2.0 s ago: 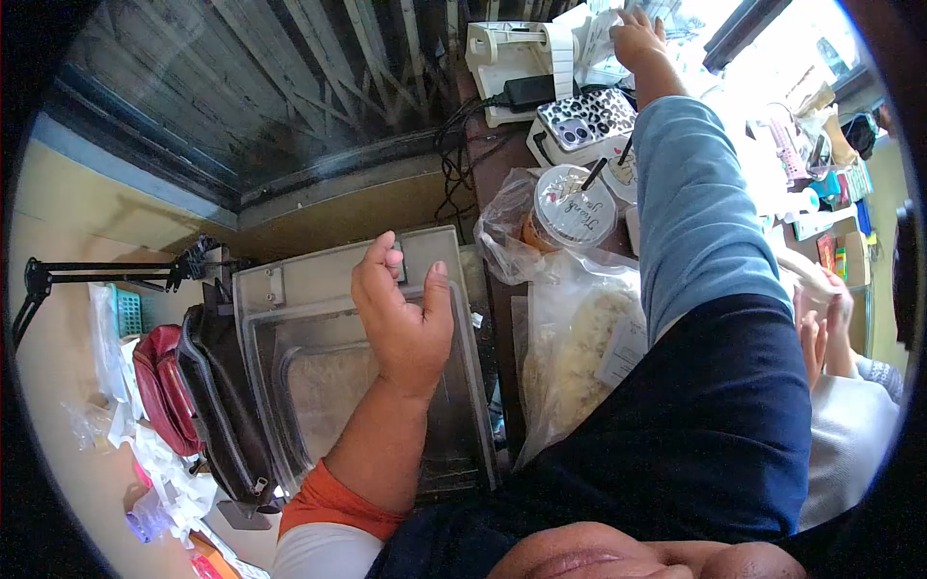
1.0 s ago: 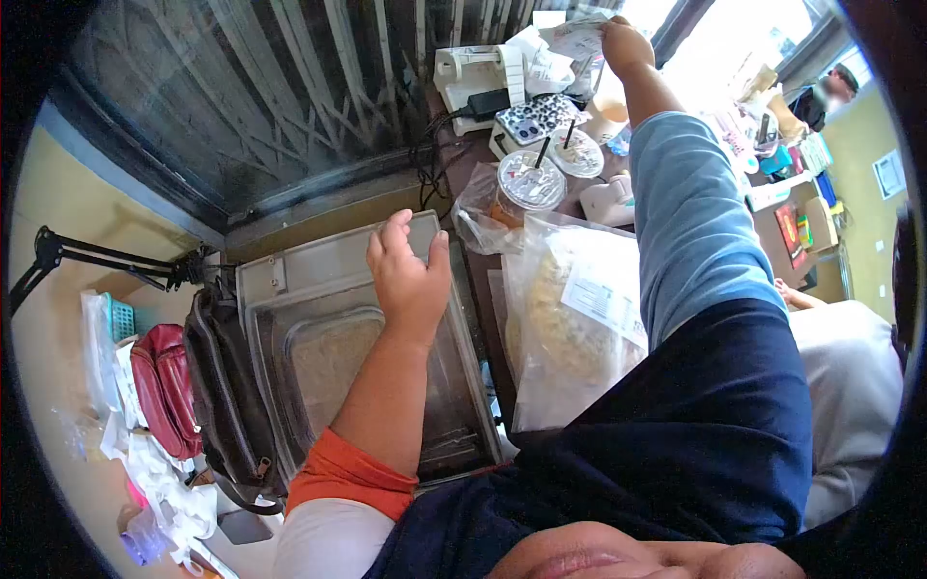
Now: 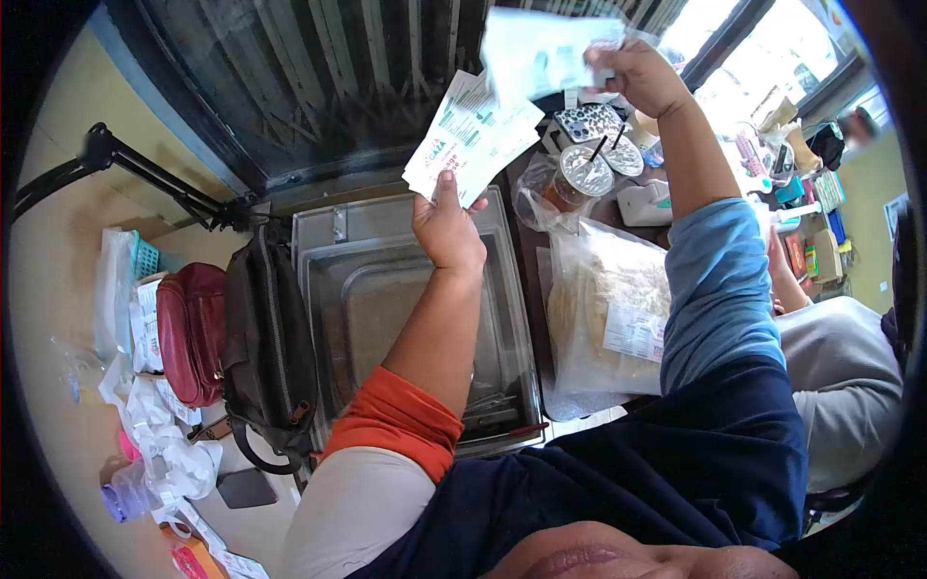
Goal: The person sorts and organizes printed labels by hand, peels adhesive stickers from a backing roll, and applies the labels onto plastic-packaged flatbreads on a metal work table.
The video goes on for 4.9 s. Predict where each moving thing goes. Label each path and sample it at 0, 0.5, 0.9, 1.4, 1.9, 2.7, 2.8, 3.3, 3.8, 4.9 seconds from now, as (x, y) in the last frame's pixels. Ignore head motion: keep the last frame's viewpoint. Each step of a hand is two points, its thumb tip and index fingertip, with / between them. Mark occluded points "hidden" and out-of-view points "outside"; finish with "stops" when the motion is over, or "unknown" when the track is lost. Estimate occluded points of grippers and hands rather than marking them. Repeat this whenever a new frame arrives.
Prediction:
stack of printed pizza labels: (550, 54) (614, 42) (684, 235) (629, 511) (725, 548) (730, 563) (725, 570) outside (697, 563) (643, 574)
fanned bunch of printed labels: (469, 138) (487, 136) (497, 149) (556, 167) (771, 515) (733, 554) (734, 553) (722, 558) outside (688, 540)
left hand: (444, 173)/(445, 162) (453, 170)/(457, 162) (467, 173)/(467, 175) (557, 228)/(529, 202) (762, 551)/(784, 494) (743, 547)/(745, 537) (744, 547)/(744, 536) (734, 551)/(733, 541) (706, 561)/(704, 555) (701, 522)/(701, 519)
right hand: (588, 57)/(576, 50) (633, 63)/(633, 61) (715, 285)/(714, 269) (649, 528)/(650, 517) (726, 572)/(727, 565) outside/(737, 573) outside/(738, 577) outside/(701, 569) (698, 572)/(705, 559) (684, 560)/(684, 544)

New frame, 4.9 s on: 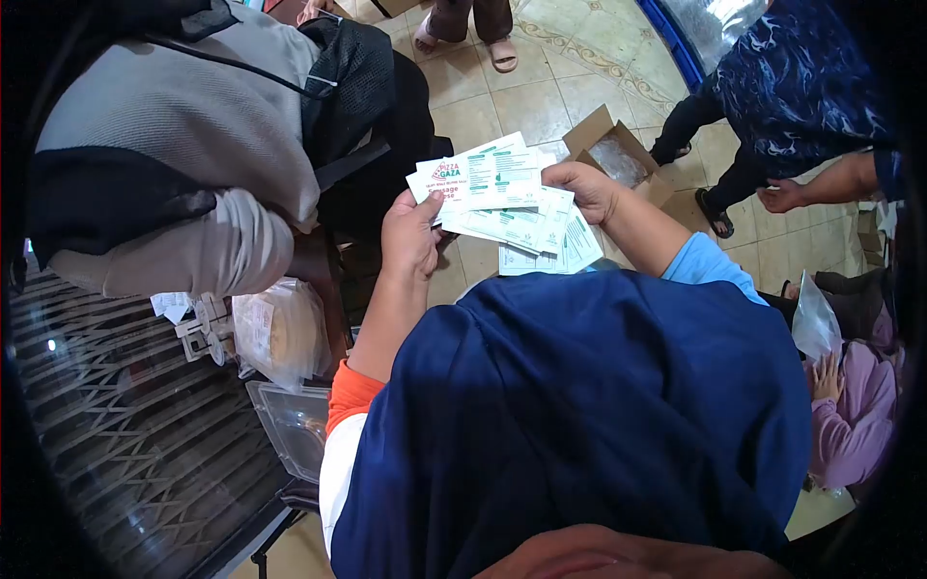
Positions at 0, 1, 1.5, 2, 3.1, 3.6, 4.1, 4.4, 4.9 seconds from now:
stack of printed pizza labels: (558, 249) (583, 182) (586, 182) (579, 159) (584, 164) (599, 165) (621, 157) (640, 147) (644, 153)
fanned bunch of printed labels: (490, 188) (508, 183) (521, 180) (519, 194) (529, 194) (535, 195) (534, 179) (538, 174) (539, 189)
left hand: (438, 190)/(444, 181) (473, 200)/(465, 175) (497, 204)/(493, 179) (487, 199)/(477, 185) (501, 201)/(486, 171) (513, 200)/(502, 173) (493, 189)/(480, 163) (495, 191)/(482, 166) (508, 209)/(503, 181)
right hand: (538, 184)/(509, 184) (567, 178)/(552, 166) (577, 172)/(554, 155) (570, 180)/(554, 150) (588, 202)/(565, 188) (584, 214)/(567, 172) (608, 188)/(604, 156) (623, 174)/(628, 149) (627, 181)/(628, 150)

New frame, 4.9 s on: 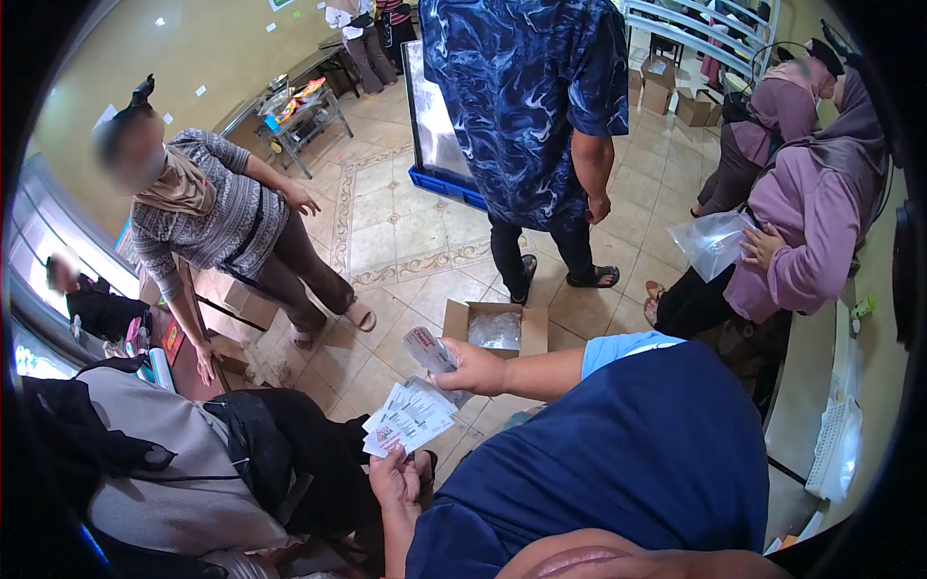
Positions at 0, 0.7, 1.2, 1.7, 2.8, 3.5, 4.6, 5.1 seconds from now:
stack of printed pizza labels: (432, 355) (408, 372) (419, 349) (422, 298) (360, 486) outside (596, 528) (762, 444)
fanned bunch of printed labels: (408, 420) (394, 431) (392, 426) (375, 420) outside outside hidden hidden
left hand: (398, 446)/(385, 431) (383, 455)/(371, 443) (379, 452)/(365, 440) (372, 450)/(358, 439) outside outside (637, 537)/(651, 565) (769, 421)/(772, 422)
right hand: (433, 381)/(424, 360) (411, 400)/(401, 377) (419, 370)/(417, 354) (406, 303)/(402, 283) (368, 493)/(355, 501) outside (622, 526)/(627, 518) (750, 467)/(759, 474)

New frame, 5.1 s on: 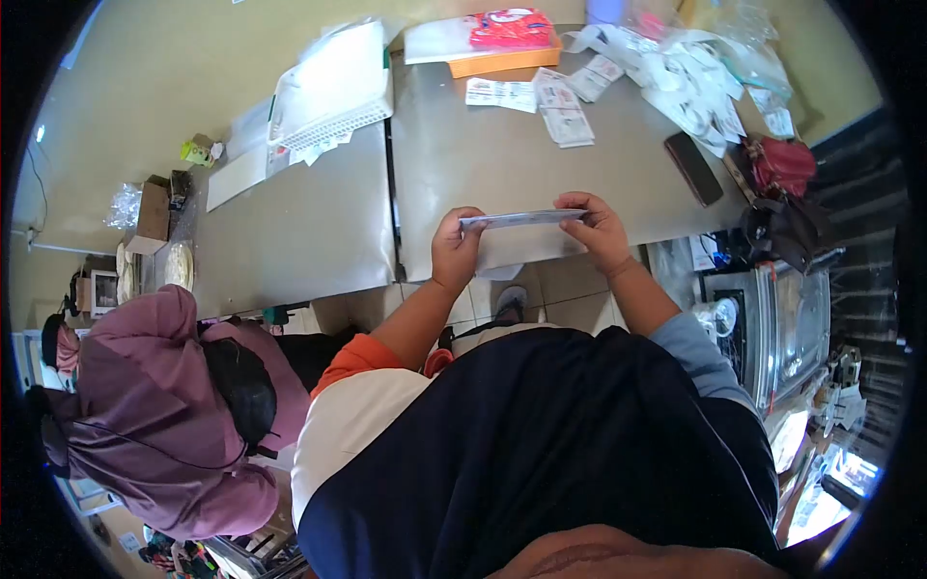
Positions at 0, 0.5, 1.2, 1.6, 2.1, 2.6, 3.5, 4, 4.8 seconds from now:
stack of printed pizza labels: (521, 219) (492, 215) (489, 206) (480, 199) (478, 198) (478, 199) (477, 202) (474, 205) (475, 211)
white sticker backing strip: (608, 43) (608, 43) (608, 43) (591, 38) (586, 38) (586, 36) (599, 40) (576, 77) (560, 97)
left hand: (484, 223)/(482, 215) (467, 221)/(458, 206) (453, 209)/(448, 199) (446, 205)/(438, 193) (444, 205)/(436, 194) (445, 207)/(438, 195) (444, 208)/(436, 196) (442, 209)/(434, 194) (454, 214)/(455, 198)
right hand: (564, 227)/(562, 198) (522, 220)/(524, 208) (581, 64)/(578, 56) (566, 38)/(573, 49) (568, 46)/(582, 41) (577, 43)/(581, 41) (602, 43)/(608, 44) (592, 92)/(587, 82) (558, 83)/(538, 69)

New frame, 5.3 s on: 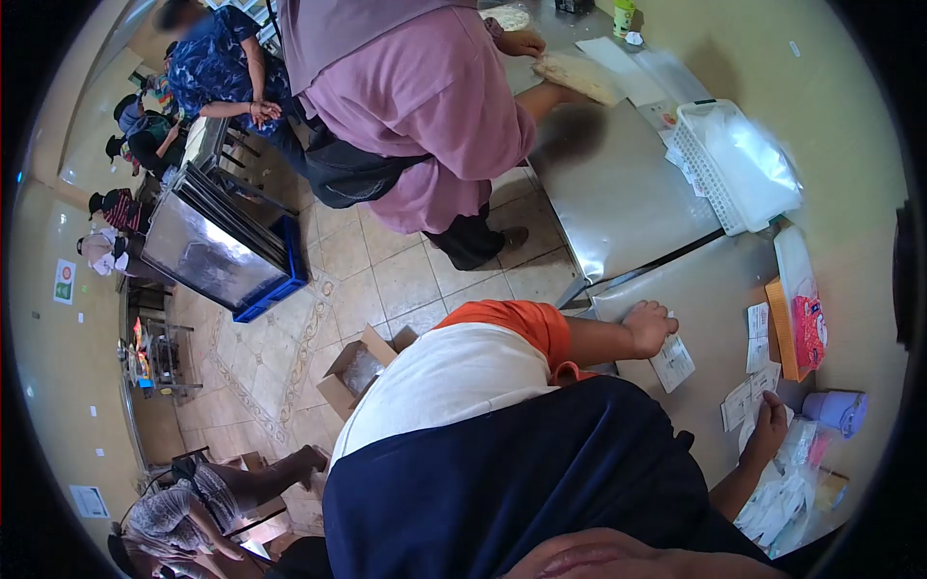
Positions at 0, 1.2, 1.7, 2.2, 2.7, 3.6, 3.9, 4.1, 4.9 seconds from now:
stack of printed pizza labels: (669, 358) (664, 339) stops
white sticker backing strip: (760, 408) (738, 403) (737, 383) (747, 424) (748, 422) (748, 405) (736, 402) (723, 398) (739, 387)
left hand: (660, 340)/(669, 334) (695, 401)/(697, 397) (714, 397)/(718, 399) (705, 416)/(709, 409) (702, 410)/(709, 401) (444, 68)/(389, 56) (664, 203)/(650, 176) (696, 330)/(705, 316) (705, 387)/(716, 380)
right hand: (766, 406)/(765, 395) (788, 405)/(794, 395) (733, 397)/(722, 390) (804, 442)/(800, 429) (802, 447)/(797, 433) (799, 421)/(793, 411) (779, 409)/(769, 405) (757, 397)/(745, 397) (777, 397)/(761, 399)

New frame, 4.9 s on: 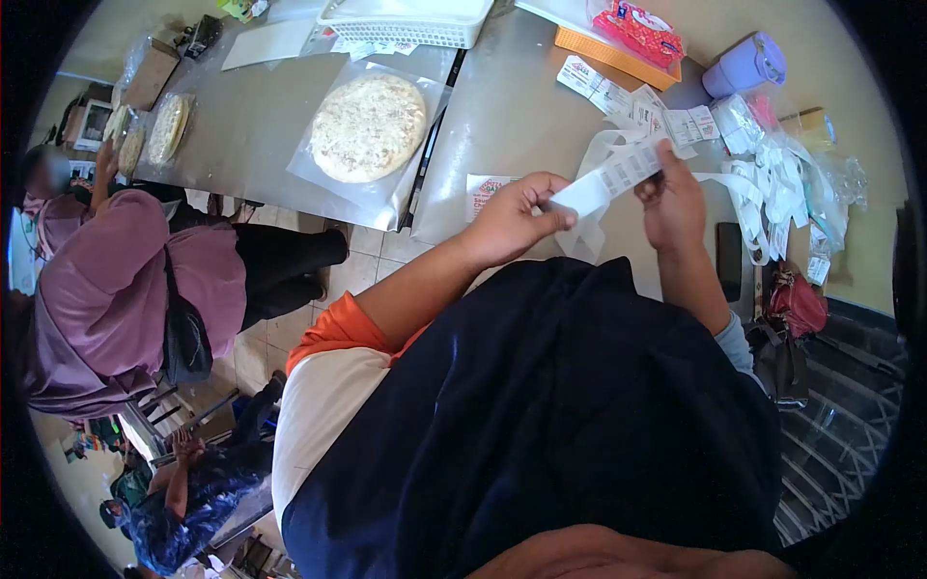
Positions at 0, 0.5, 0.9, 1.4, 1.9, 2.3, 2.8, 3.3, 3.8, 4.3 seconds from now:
white sticker backing strip: (608, 181) (625, 206) (701, 170) (633, 197) (633, 202) (648, 218) (653, 226) (644, 231) stops
single printed pizza label: hidden hidden hidden hidden (534, 198) (534, 198) (534, 198) (522, 192) (425, 172) (327, 229)
small white sticker: hidden hidden hidden (585, 203) (530, 182) (516, 205) hidden hidden hidden hidden
left hand: (571, 221)/(576, 201) (608, 222)/(620, 200) (623, 216)/(630, 184) (582, 211)/(588, 190) (522, 190)/(518, 185) (517, 210)/(507, 206) (503, 200)/(479, 163) (488, 185)/(484, 177) (390, 181)/(393, 185) (322, 246)/(325, 249)
right hand: (664, 143)/(648, 162) (633, 233)/(637, 217) (715, 174)/(707, 183) (604, 188)/(609, 206) (579, 191)/(587, 207) (550, 221)/(558, 224) (551, 219)/(557, 220) (550, 236)/(551, 228) (544, 231)/(551, 227) (542, 229)/(551, 227)

